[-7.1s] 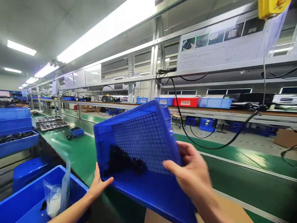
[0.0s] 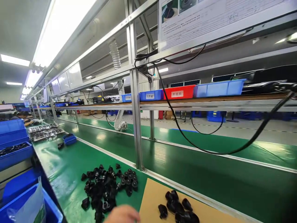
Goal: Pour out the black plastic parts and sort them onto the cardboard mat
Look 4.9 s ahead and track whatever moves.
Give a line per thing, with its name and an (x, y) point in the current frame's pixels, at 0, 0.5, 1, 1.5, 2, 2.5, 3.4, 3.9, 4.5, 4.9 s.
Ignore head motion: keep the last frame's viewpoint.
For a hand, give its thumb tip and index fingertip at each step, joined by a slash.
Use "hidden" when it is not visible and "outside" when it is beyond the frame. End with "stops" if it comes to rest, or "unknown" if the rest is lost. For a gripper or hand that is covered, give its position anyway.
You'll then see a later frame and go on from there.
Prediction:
large heap of black plastic parts: (101, 189) (104, 191) (103, 195) (103, 190) (104, 188) (108, 193) (107, 201) (108, 209) (114, 208) (120, 200)
small cluster of black plastic parts: (129, 180) (129, 180) (129, 180) (127, 183) (124, 178) (129, 177) (138, 175) stops
left hand: (128, 202)/(128, 201) (122, 169)/(119, 170) (118, 178)/(119, 176) (90, 163)/(90, 164) (98, 158)/(104, 160) (112, 164)/(115, 163) (118, 170)/(121, 170) outside/(97, 184) outside/(107, 199) outside/(120, 194)

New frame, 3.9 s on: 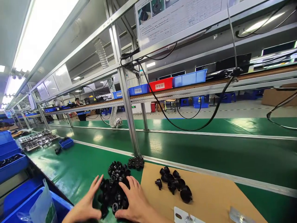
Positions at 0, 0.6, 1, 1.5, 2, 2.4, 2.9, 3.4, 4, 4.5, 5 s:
large heap of black plastic parts: (114, 191) (118, 189) (123, 182) (123, 180) (125, 174) (121, 175) stops
small cluster of black plastic parts: (136, 162) (136, 162) (136, 162) (136, 162) (136, 162) (136, 162) (136, 162) (141, 162) (140, 161) (143, 163) (135, 161)
round black plastic part with spout: (186, 195) (186, 195) (186, 195) (186, 195) (186, 195) (186, 196) (187, 196) (189, 197) (183, 195) (185, 198) (187, 202)
left hand: (102, 214)/(102, 176) (117, 221)/(112, 186) (130, 207)/(122, 179) (120, 193)/(109, 170) (120, 185)/(113, 166) (140, 197)/(148, 187) (148, 187)/(147, 186) (142, 162)/(143, 162) (142, 168)/(140, 163) (146, 171)/(142, 164) (162, 184)/(158, 174)
right hand: (116, 219)/(119, 183) (120, 222)/(117, 194) (132, 197)/(129, 180) (131, 210)/(134, 181) (131, 195)/(133, 173) (188, 195)/(184, 186) (189, 198)/(183, 188) (192, 199)/(187, 190) (188, 201)/(188, 196) unknown

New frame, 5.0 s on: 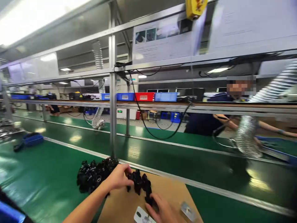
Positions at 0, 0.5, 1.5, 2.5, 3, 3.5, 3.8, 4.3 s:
round black plastic part with spout: (149, 199) (152, 200) (167, 209) (162, 200) (160, 195) (155, 202) (154, 202) (153, 205)
round black plastic cap: (130, 178) (136, 187) (145, 212) (147, 208) (147, 205) (148, 200) (148, 201) (148, 203)
left hand: (132, 184)/(130, 175) (138, 194)/(137, 185) outside/(149, 210) (151, 216)/(151, 209) (151, 215)/(149, 204) (153, 208)/(153, 198) (153, 210)/(154, 198) (153, 211)/(155, 201)
right hand: (148, 203)/(149, 199) (154, 208)/(149, 196) (162, 211)/(160, 198) unknown

